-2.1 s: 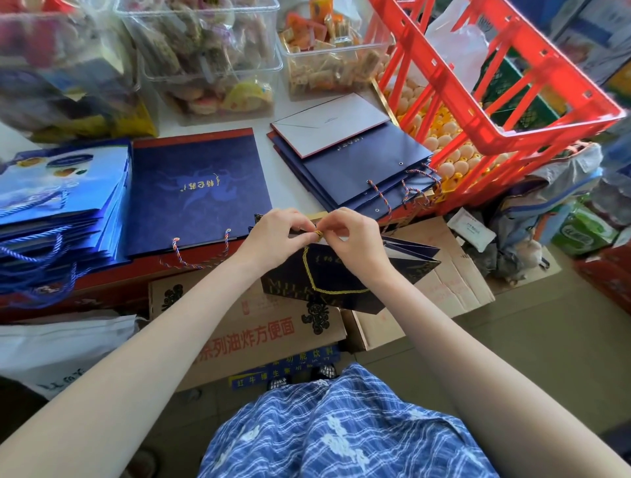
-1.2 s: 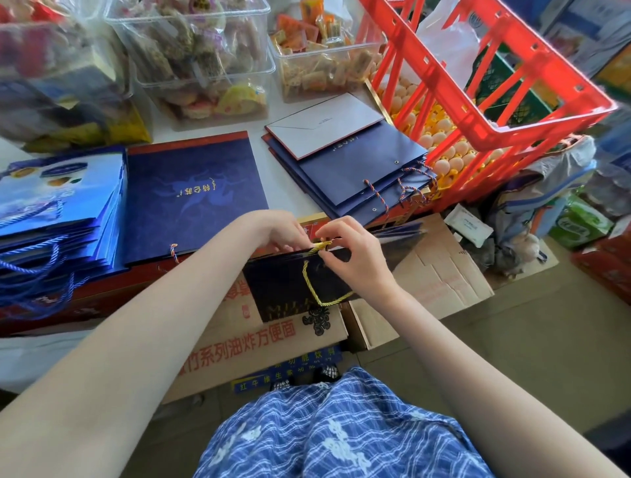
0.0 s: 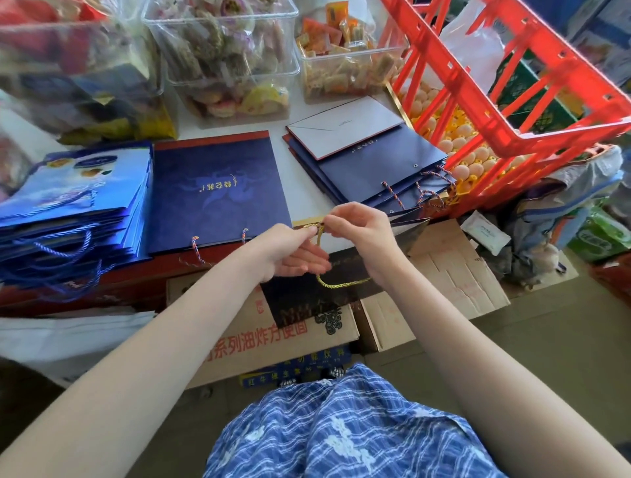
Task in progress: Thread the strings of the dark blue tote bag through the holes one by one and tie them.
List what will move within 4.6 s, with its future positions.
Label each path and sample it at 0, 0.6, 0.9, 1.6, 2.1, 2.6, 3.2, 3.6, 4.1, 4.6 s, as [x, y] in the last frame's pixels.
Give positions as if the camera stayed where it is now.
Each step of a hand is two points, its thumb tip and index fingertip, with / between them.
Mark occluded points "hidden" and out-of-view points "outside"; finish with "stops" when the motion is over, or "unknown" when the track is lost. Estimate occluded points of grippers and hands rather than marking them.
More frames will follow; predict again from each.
dark blue Milk Deluxe bag with yellow cords: [330, 281] [347, 274] [349, 275] [354, 275] [359, 278] [368, 274] [374, 275] [367, 274] [350, 287] [368, 286]
left hand: [315, 226]/[325, 255] [319, 242]/[321, 234] [320, 238]/[324, 230] [326, 234]/[326, 234] [333, 239]/[324, 244] [322, 266]/[314, 270] [363, 274]/[372, 253] [346, 277]/[347, 273] [310, 251]/[312, 236] [334, 227]/[328, 216]
right hand: [325, 221]/[327, 219] [327, 235]/[326, 230] [331, 230]/[319, 230] [320, 243]/[326, 225] [334, 234]/[332, 218] [345, 256]/[341, 229] [373, 284]/[372, 270] [389, 295]/[378, 285] [386, 289]/[406, 297] [353, 250]/[366, 220]

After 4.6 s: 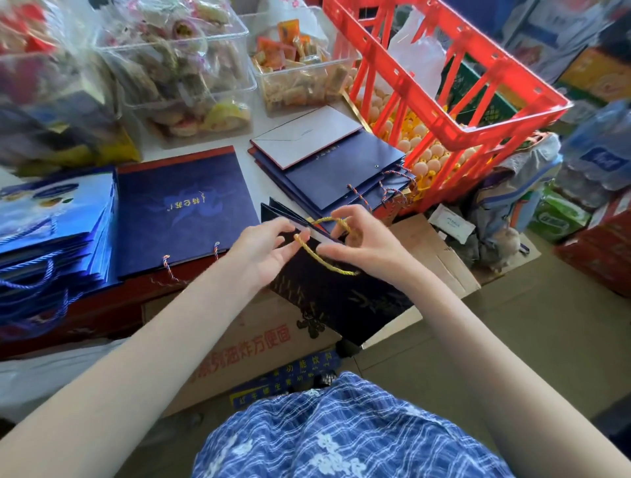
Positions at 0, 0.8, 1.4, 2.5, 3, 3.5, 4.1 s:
dark blue Milk Deluxe bag with yellow cords: [335, 281] [335, 272] [312, 288] [319, 120] [270, 217] [269, 102] [247, 198]
left hand: [298, 229]/[291, 218] [320, 216]/[317, 220] [294, 225]/[290, 237] [245, 92]/[243, 70] [220, 268]/[227, 252] [201, 176]/[172, 150] [230, 243]/[189, 248]
right hand: [316, 247]/[327, 219] [379, 186]/[383, 174] [364, 213]/[364, 221] [403, 50]/[398, 39] [324, 259]/[324, 231] [300, 118]/[299, 120] [289, 215]/[319, 193]

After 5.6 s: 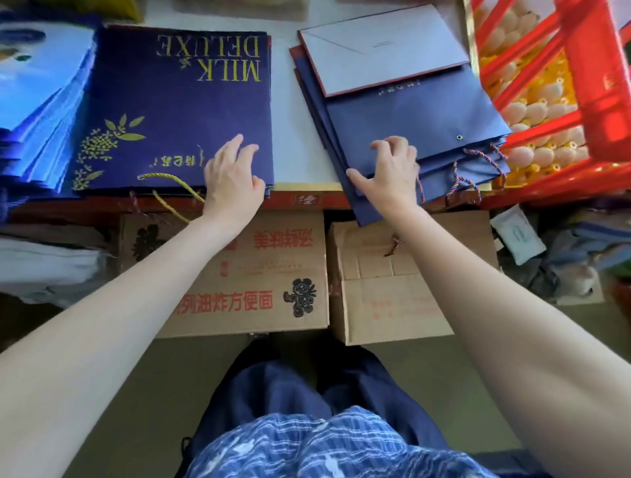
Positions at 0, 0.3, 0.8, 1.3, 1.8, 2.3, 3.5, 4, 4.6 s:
dark blue bag with red striped cords: [399, 89] [417, 91] [440, 137] [371, 167] [363, 160] [377, 151] [411, 300] [436, 258] [434, 283]
left hand: [250, 172]/[250, 140] [307, 191]/[303, 163] [372, 192]/[364, 159] [262, 198]/[261, 184] [366, 218]/[363, 218] [367, 206]/[352, 202] [449, 222]/[429, 218] [407, 190]/[408, 185] [416, 211]/[410, 203]
right hand: [353, 167]/[377, 145] [412, 160]/[414, 150] [422, 197]/[428, 216] [594, 142]/[581, 142] [515, 185]/[501, 162] [590, 153]/[591, 145] [474, 234]/[474, 223] [525, 192]/[508, 205] [438, 237]/[432, 239]

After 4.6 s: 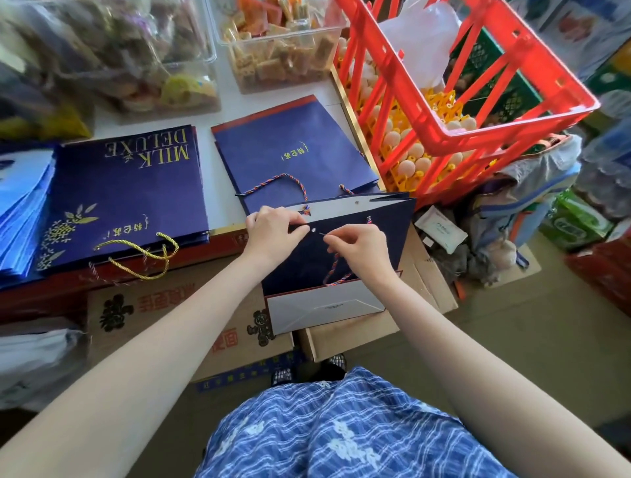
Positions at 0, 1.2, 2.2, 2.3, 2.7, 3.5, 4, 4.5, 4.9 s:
dark blue bag with red striped cords: [330, 266] [327, 271] [326, 269] [324, 269] [332, 275] [330, 286] [344, 299] [337, 278] [342, 279]
left hand: [306, 218]/[305, 215] [305, 225]/[303, 222] [311, 251]/[303, 241] [310, 250]/[303, 241] [303, 251]/[302, 245] [298, 245]/[300, 238] [307, 240]/[335, 219] [295, 228]/[310, 224] [327, 257]/[338, 227]
right hand: [326, 233]/[325, 236] [319, 241]/[324, 245] [316, 238]/[316, 242] [303, 231]/[321, 242] [311, 226]/[318, 238] [309, 254]/[297, 246] [362, 209]/[362, 199] [399, 161]/[404, 160] [361, 251]/[364, 247]

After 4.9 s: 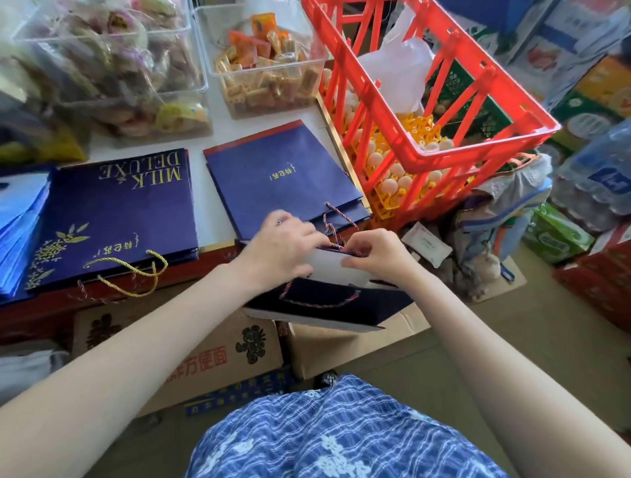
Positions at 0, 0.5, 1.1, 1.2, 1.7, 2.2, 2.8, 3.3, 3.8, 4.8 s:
dark blue bag with red striped cords: [325, 291] [332, 292] [331, 286] [331, 286] [332, 288] [328, 286] [322, 285] [321, 281] [328, 278] [325, 279]
left hand: [310, 269]/[321, 241] [356, 262]/[354, 258] [363, 254]/[363, 249] [361, 253]/[360, 249] [361, 249]/[365, 247] [359, 241]/[358, 243] [355, 243]/[355, 241] [360, 239]/[356, 263] [365, 253]/[364, 251] [358, 250]/[359, 250]
right hand: [343, 263]/[346, 259] [365, 250]/[362, 252] [365, 257]/[355, 257] [367, 254]/[354, 257] [377, 265]/[383, 253] [360, 254]/[367, 251] [365, 258]/[366, 264] [359, 262]/[369, 266] [372, 254]/[372, 255] [366, 255]/[361, 253]

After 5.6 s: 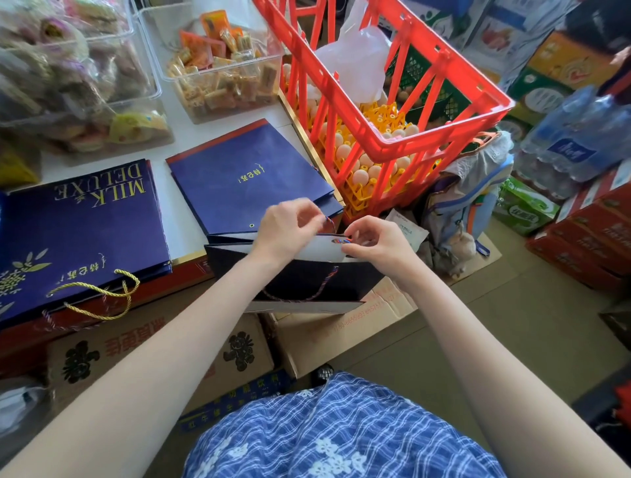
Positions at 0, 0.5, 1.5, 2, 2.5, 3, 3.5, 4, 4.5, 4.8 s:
dark blue bag with red striped cords: [301, 276] [304, 277] [310, 283] [307, 285] [292, 275] [285, 275] [266, 263] [294, 287] stops
left hand: [320, 217]/[320, 219] [337, 235]/[331, 242] [298, 207]/[305, 215] [274, 211]/[280, 215] [292, 281]/[283, 271] [258, 258]/[258, 261] [223, 241]/[223, 245] [234, 229]/[231, 224] [281, 251]/[286, 266] [271, 251]/[272, 252]
right hand: [338, 246]/[343, 238] [347, 262]/[347, 240] [351, 264]/[341, 268] [312, 297]/[314, 299] [308, 240]/[308, 244] [308, 243]/[309, 246] [289, 240]/[291, 240] [295, 242]/[295, 249] [284, 262]/[284, 262] [291, 254]/[291, 257]

